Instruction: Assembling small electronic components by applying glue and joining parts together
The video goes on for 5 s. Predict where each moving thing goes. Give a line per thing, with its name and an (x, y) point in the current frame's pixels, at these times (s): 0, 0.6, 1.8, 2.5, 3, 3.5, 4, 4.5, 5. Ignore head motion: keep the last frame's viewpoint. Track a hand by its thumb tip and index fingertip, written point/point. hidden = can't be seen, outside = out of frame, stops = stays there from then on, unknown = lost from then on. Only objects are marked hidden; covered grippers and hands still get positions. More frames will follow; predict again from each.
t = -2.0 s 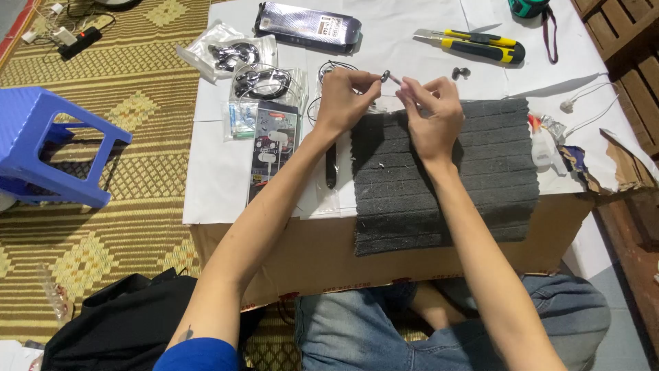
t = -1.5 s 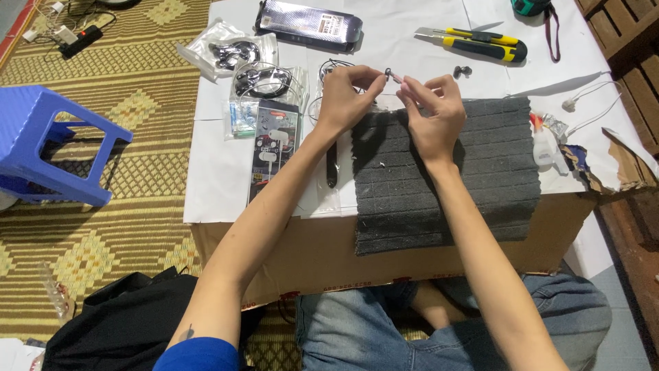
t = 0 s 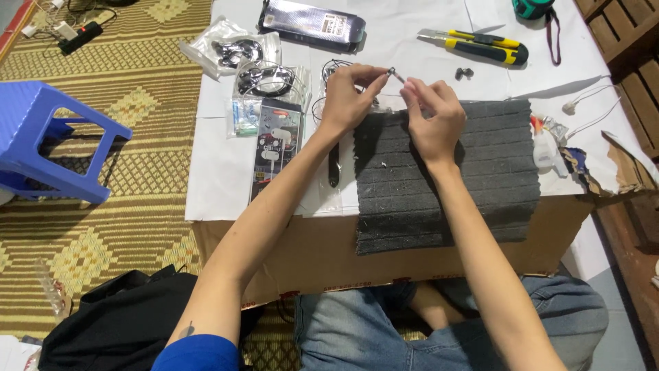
black wired earbud: (390, 71) (387, 73) (389, 71) (387, 78) (387, 81) (391, 86) (389, 90) (394, 82) (398, 73)
left hand: (385, 81)/(390, 73) (382, 81)/(387, 77) (385, 79)/(384, 77) (382, 88)/(381, 87) (381, 90)/(380, 90) (384, 90)/(386, 88) (381, 88)/(382, 89) (387, 84)/(388, 84) (396, 83)/(395, 91)
right hand: (402, 89)/(406, 80) (400, 86)/(400, 89) (399, 89)/(396, 89) (396, 95)/(393, 81) (393, 97)/(391, 80) (409, 94)/(399, 83) (414, 96)/(398, 88) (411, 87)/(401, 91) (401, 90)/(402, 85)

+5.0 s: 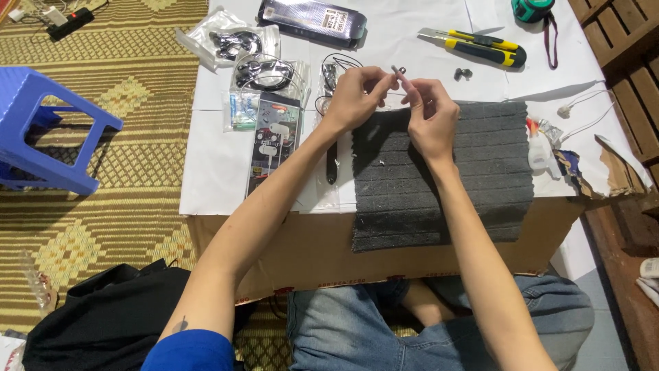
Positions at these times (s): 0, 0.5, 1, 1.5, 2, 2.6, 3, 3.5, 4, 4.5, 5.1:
left hand: (398, 81)/(396, 89) (397, 84)/(394, 86) (396, 85)/(397, 89) (398, 82)/(396, 89) (397, 80)/(397, 84) (395, 72)/(397, 79) (393, 71)/(394, 83) (394, 80)/(396, 82) (396, 78)/(392, 91) (390, 71)/(389, 83) (388, 71)/(392, 75)
right hand: (403, 88)/(404, 83) (407, 86)/(408, 84) (409, 87)/(410, 84) (408, 87)/(410, 84) (407, 86)/(409, 83) (407, 83)/(406, 78) (406, 85)/(405, 82) (414, 89)/(404, 86) (418, 83)/(406, 89) (418, 85)/(410, 86) (409, 86)/(416, 79)

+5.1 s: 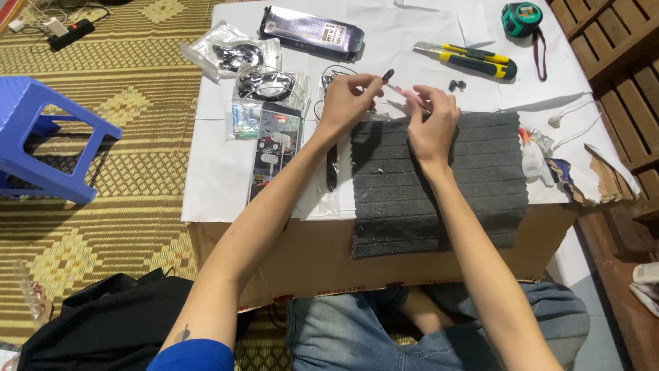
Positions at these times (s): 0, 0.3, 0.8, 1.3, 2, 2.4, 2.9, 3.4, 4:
black wired earbud: (387, 76) (391, 80) (400, 95) (390, 80) (391, 82) (383, 82) (384, 81) (386, 79) (402, 99)
small glue tube with long nozzle: (542, 140) (542, 140) (542, 140) (542, 140) (542, 140) (542, 140) (542, 140) (553, 109) (565, 73)
small dark earbud cap: (453, 86) (453, 86) (453, 86) (454, 90) (442, 92) stops
left hand: (383, 82)/(387, 86) (386, 89)/(386, 85) (396, 103)/(394, 95) (388, 86)/(386, 80) (388, 85)/(386, 74) (379, 93)/(382, 80) (379, 90)/(383, 81) (383, 90)/(383, 81) (402, 101)/(409, 100)
right hand: (403, 97)/(410, 90) (405, 90)/(423, 76) (398, 96)/(402, 89) (448, 92)/(452, 85) (438, 85)/(441, 84) (518, 69)/(531, 64) (545, 130)/(559, 138) (553, 124)/(564, 119) (551, 76)/(547, 72)

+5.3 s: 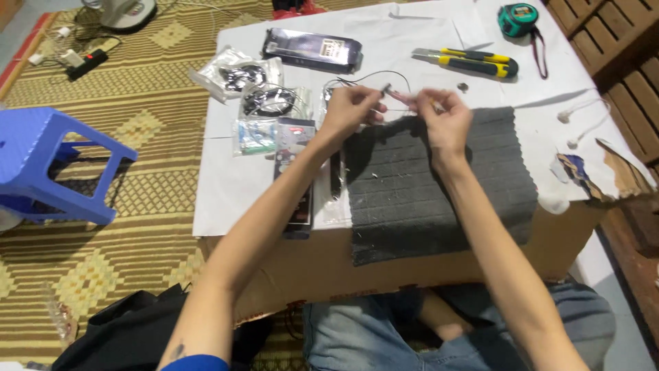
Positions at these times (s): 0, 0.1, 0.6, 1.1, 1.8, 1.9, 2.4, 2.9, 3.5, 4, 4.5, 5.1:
black wired earbud: (385, 90) (387, 94) (368, 115) (375, 132) (387, 157) (386, 171) (384, 169) (383, 169) (382, 162) (382, 150) (387, 131) (421, 69)
small glue tube with long nozzle: (424, 103) (420, 106) (430, 99) (390, 116) (381, 90) (379, 88) (368, 90) (365, 79) (381, 76) (413, 80) (536, 148) hidden
dark gray cloth: (441, 183) (441, 183) (441, 183) (441, 183) (441, 183) (441, 183) (441, 183) (441, 183) (441, 183) (425, 179) (422, 170) (422, 170)
left hand: (380, 92)/(380, 93) (384, 98)/(382, 99) (362, 62)/(367, 65) (364, 69)/(365, 67) (374, 157)/(371, 159) (368, 166)/(374, 160) (369, 167)/(375, 155) (368, 164)/(374, 153) (365, 155)/(373, 141) (360, 153)/(368, 137) (363, 136)/(371, 132) (419, 84)/(428, 80)
right hand: (417, 92)/(425, 89) (414, 99)/(421, 96) (434, 91)/(437, 91) (380, 113)/(389, 108) (382, 86)/(388, 89) (378, 86)/(385, 92) (364, 87)/(370, 98) (366, 77)/(363, 89) (383, 75)/(385, 90) (417, 79)/(415, 92) (533, 149)/(518, 148) (417, 84)/(425, 54)

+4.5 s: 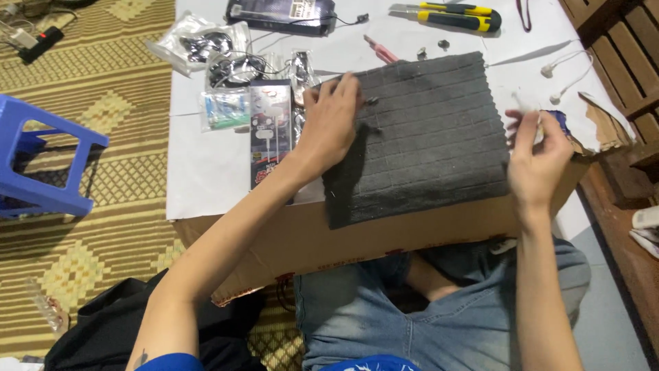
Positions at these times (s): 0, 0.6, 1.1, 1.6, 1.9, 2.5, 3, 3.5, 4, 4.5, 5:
black wired earbud: (371, 102) (404, 29) (382, 54) (381, 44) (372, 42) (368, 47) (387, 51) (393, 61) (393, 60) (366, 57) (358, 58)
small glue tube with long nozzle: (527, 111) hidden hidden (370, 50) (362, 52) (358, 56) (377, 50) (383, 60) (387, 58) (401, 56) (429, 36)
white glue bottle with orange tip: (535, 174) (535, 174) (535, 174) (549, 150) (557, 138) (569, 116) (497, 62) (496, 70) stops
dark gray cloth: (412, 138) (412, 138) (412, 138) (412, 138) (412, 138) (412, 138) (412, 138) (412, 138) (412, 138) (412, 138) (395, 134)
left hand: (347, 109)/(355, 104) (402, 47)/(411, 42) (377, 59)/(381, 62) (374, 52)/(380, 58) (369, 50)/(372, 59) (364, 54)/(370, 59) (382, 56)/(387, 63) (392, 65)/(393, 68) (390, 63)/(392, 64) (357, 62)/(365, 73) (344, 74)/(353, 71)
right hand: (524, 112)/(508, 112) (401, 48)/(408, 13) (479, 226)/(475, 229) (496, 260)/(492, 253) (510, 269)/(511, 259) (572, 106)/(572, 109) (483, 34)/(489, 40) (402, 64)/(389, 68) (390, 75)/(389, 63) (398, 65)/(397, 48) (426, 47)/(423, 33)

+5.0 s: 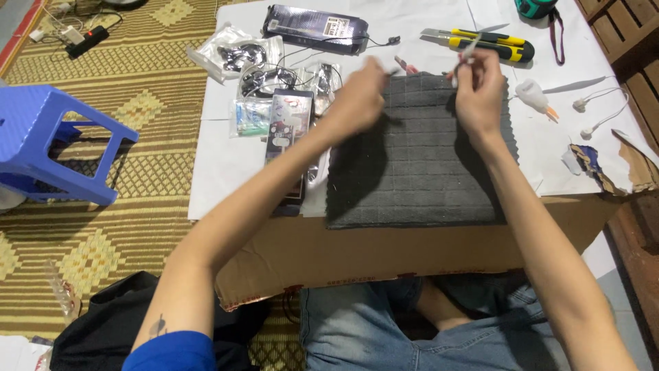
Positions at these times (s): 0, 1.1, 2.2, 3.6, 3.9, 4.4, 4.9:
black wired earbud: (390, 73) (447, 128) (410, 97) stops
small glue tube with long nozzle: (465, 56) (463, 23) (437, 87) (430, 92) stops
left hand: (375, 87)/(384, 85) (410, 129)/(448, 105) (401, 104)/(400, 101) (399, 105)/(397, 103) (404, 106)/(400, 103) (400, 102)/(398, 100) (399, 100)/(394, 98)
right hand: (461, 67)/(460, 53) (469, 7)/outside (437, 88)/(439, 80) (431, 98)/(423, 88) (432, 81)/(424, 90) (432, 83)/(424, 89) (437, 106)/(427, 90)

